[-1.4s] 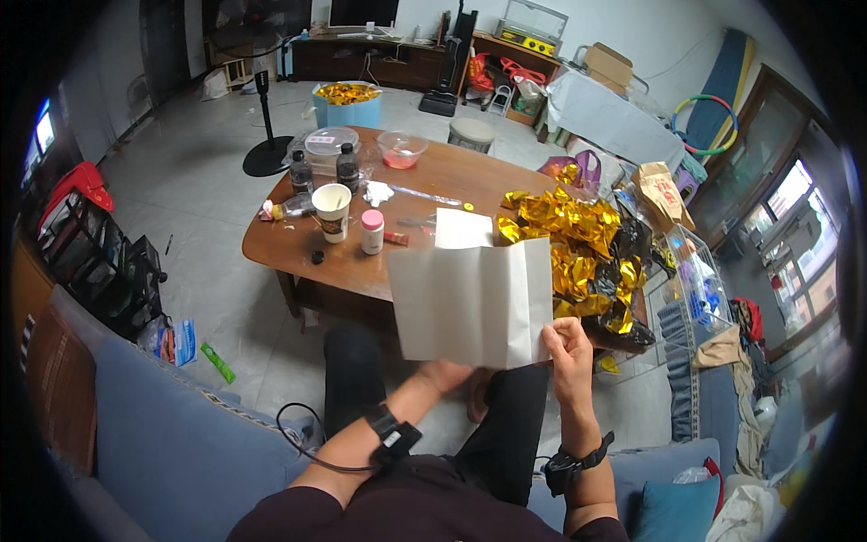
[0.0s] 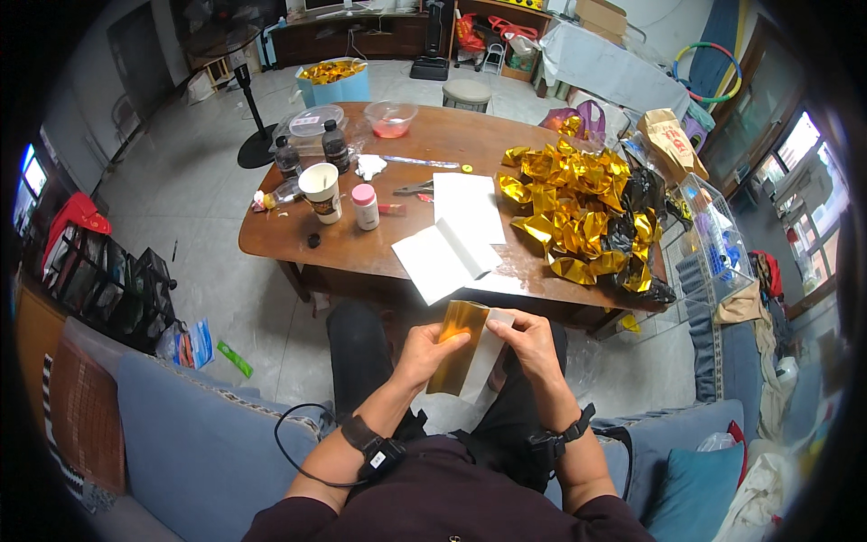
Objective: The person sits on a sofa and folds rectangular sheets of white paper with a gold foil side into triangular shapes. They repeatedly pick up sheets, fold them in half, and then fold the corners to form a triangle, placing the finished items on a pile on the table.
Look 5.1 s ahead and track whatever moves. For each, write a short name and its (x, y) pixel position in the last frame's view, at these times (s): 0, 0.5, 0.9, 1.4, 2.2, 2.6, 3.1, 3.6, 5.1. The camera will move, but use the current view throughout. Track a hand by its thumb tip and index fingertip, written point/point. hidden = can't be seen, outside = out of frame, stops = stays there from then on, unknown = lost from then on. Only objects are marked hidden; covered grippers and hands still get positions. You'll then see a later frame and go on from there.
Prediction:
white and gold foil paper sheet: (466, 350) (465, 358) (465, 362) (461, 364) (496, 338) (447, 316) (445, 299) (454, 308) (468, 316)
left hand: (467, 334)/(469, 334) (454, 331)/(464, 319) (454, 342)/(470, 335) (465, 333)/(467, 305) (452, 384)/(463, 338) (438, 351)/(462, 332) (450, 342)/(454, 336) (454, 332)/(439, 302) (424, 332)/(432, 326)
right hand: (490, 323)/(486, 317) (491, 320)/(484, 316) (489, 316)/(481, 315) (475, 326)/(475, 321) (491, 314)/(491, 294) (502, 336)/(507, 315) (479, 346)/(483, 340) (475, 336)/(478, 321) (511, 333)/(503, 329)

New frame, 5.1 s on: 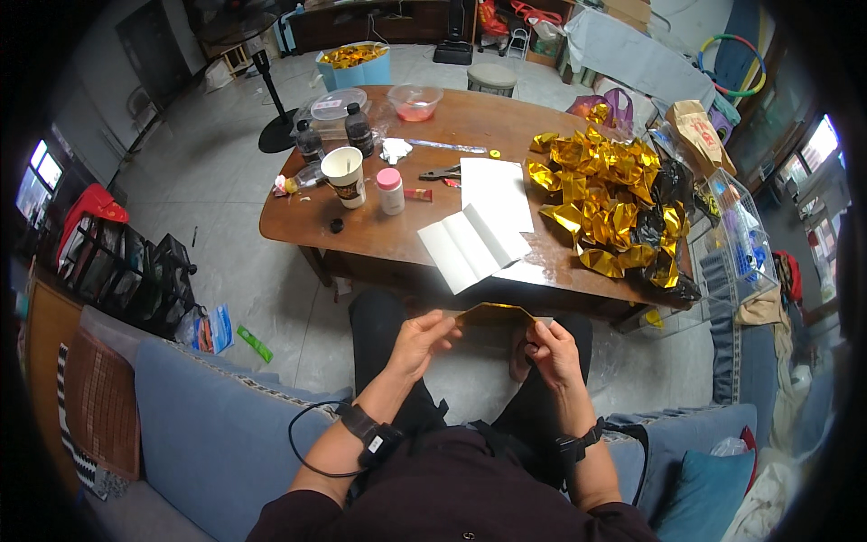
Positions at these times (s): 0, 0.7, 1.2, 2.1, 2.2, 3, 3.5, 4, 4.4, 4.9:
white and gold foil paper sheet: (494, 308) (492, 313) (481, 329) (479, 340) (480, 340) (504, 307) (513, 289) hidden hidden hidden
left hand: (450, 323)/(457, 316) (460, 322)/(457, 309) (457, 317)/(453, 302) (471, 355)/(465, 311) (473, 348)/(465, 306) (488, 312)/(460, 270) (493, 302)/(464, 260) (482, 309)/(463, 282) (462, 314)/(451, 292) (443, 299)/(427, 290)
right hand: (538, 326)/(530, 322) (527, 324)/(532, 314) (515, 327)/(517, 327) (497, 328)/(501, 324) (497, 328)/(500, 324) (523, 301)/(525, 302) (535, 301)/(532, 307) (652, 229)/(644, 230) (563, 263)/(565, 261) (512, 244)/(523, 242)

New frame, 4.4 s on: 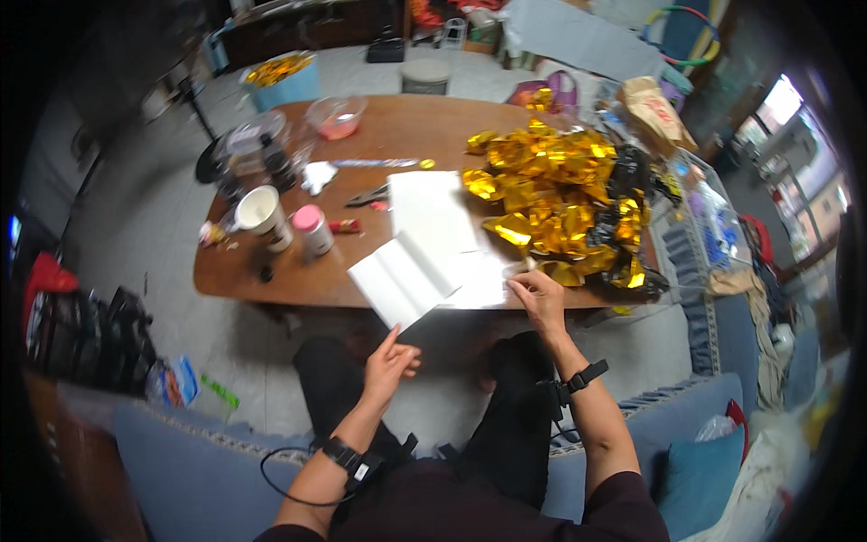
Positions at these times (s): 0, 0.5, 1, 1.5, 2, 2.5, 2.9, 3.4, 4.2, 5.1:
white and gold foil paper sheet: (402, 280) (402, 280) (407, 273) (405, 270) (374, 262) (416, 319) (412, 340) (429, 365) (433, 391) (428, 389)
left hand: (410, 352)/(396, 328) (388, 338)/(372, 326) (379, 326)/(360, 309) (383, 339)/(364, 315) (434, 357)/(437, 336) (377, 318)/(419, 294) (417, 331)/(413, 307) (431, 344)/(434, 336) (417, 357)/(433, 345) (417, 354)/(415, 327)
right hand: (514, 282)/(516, 279) (456, 263)/(468, 259) (459, 259)/(468, 250) (468, 250)/(466, 239) (444, 261)/(445, 256) (506, 300)/(504, 299) (458, 346)/(463, 342) (455, 329)/(454, 314) (453, 323)/(451, 322) (441, 351)/(438, 345)

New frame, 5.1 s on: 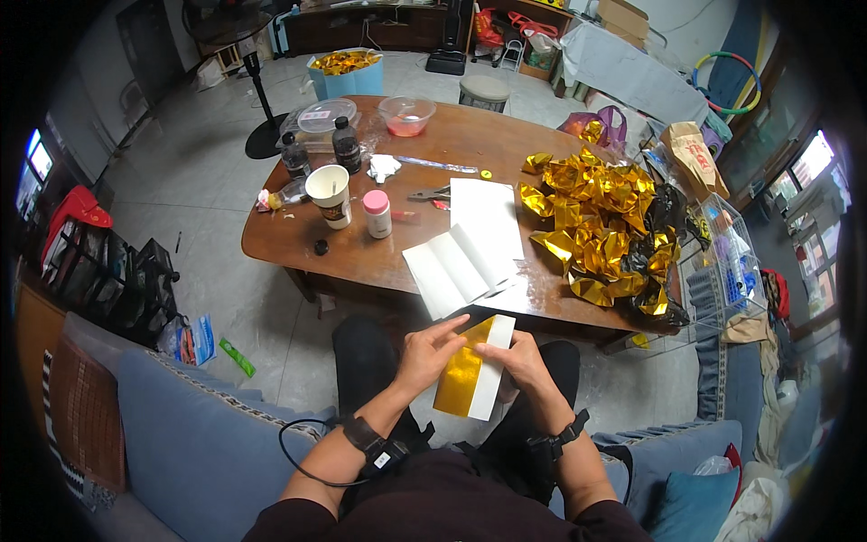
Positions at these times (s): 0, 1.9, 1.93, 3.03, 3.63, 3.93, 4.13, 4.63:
white and gold foil paper sheet: (474, 369) (468, 322) (468, 319) (477, 353) (475, 321) (474, 319) (473, 322) (471, 341)
left hand: (461, 341)/(463, 315) (468, 342)/(451, 312) (469, 340)/(452, 311) (436, 343)/(448, 332) (433, 323)/(435, 319) (438, 324)/(438, 315) (440, 333)/(441, 318) (441, 330)/(441, 325)
right hand: (485, 340)/(482, 335) (493, 355)/(509, 332) (494, 354)/(508, 332) (522, 349)/(512, 341) (515, 334)/(516, 325) (508, 340)/(513, 322) (510, 337)/(514, 322) (505, 336)/(507, 335)

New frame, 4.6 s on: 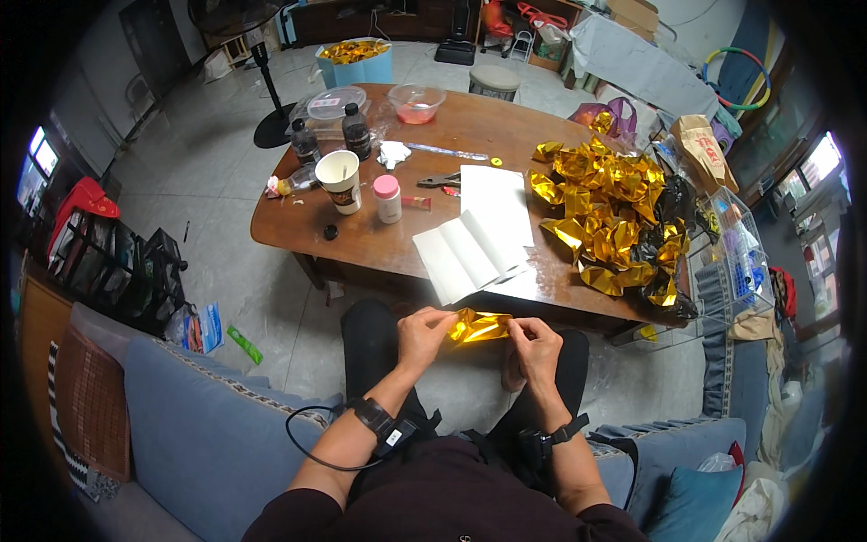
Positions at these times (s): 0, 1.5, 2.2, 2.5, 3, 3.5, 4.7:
white and gold foil paper sheet: (480, 327) (475, 331) (495, 294) (499, 289) (530, 216) stops
white and gold foil paper sheet: (467, 255) (467, 255) (467, 255) (467, 255) (467, 255) (467, 255) (501, 304)
left hand: (450, 316)/(450, 310) (460, 307)/(436, 266) (481, 307)/(451, 271) (481, 305)/(454, 265) (476, 278)/(448, 250) (436, 320)/(428, 302) (456, 284)/(478, 269)
right hand: (513, 322)/(516, 321) (499, 313)/(501, 316) (512, 280)/(511, 285) (520, 276)/(519, 281) (587, 206)/(585, 200) (516, 254)/(528, 251) (543, 320)/(550, 313)

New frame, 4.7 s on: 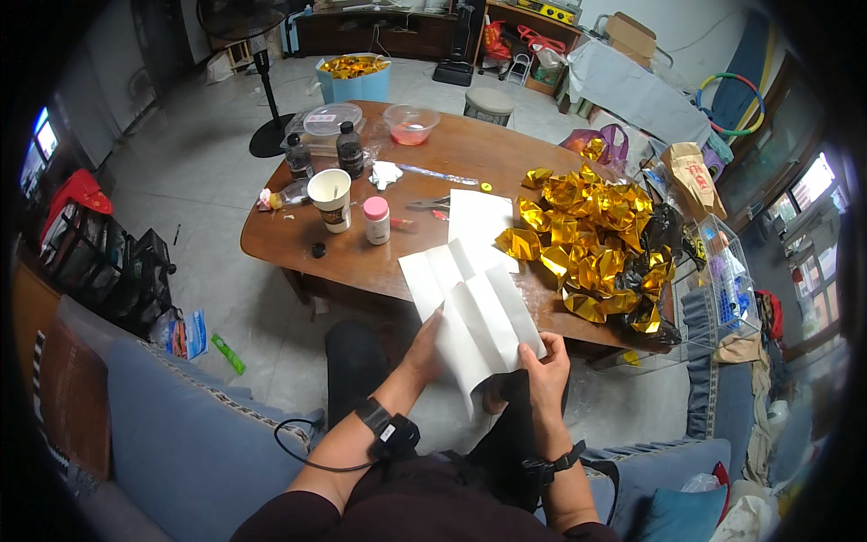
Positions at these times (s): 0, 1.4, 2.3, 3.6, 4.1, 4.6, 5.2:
white and gold foil paper sheet: (485, 329) (475, 364) (472, 376) (477, 355) (460, 335) (457, 328) (465, 334)
left hand: (441, 308)/(464, 294) (471, 349)/(475, 344) (454, 348)/(463, 331) (459, 381)/(484, 371) (453, 368)/(469, 356) (459, 361)/(463, 358) (463, 358)/(450, 326)
right hand: (526, 346)/(534, 339) (498, 339)/(500, 327) (498, 330)/(496, 331) (504, 325)/(508, 308) (490, 371)/(490, 361) (481, 368)/(488, 362) (483, 357)/(485, 345)

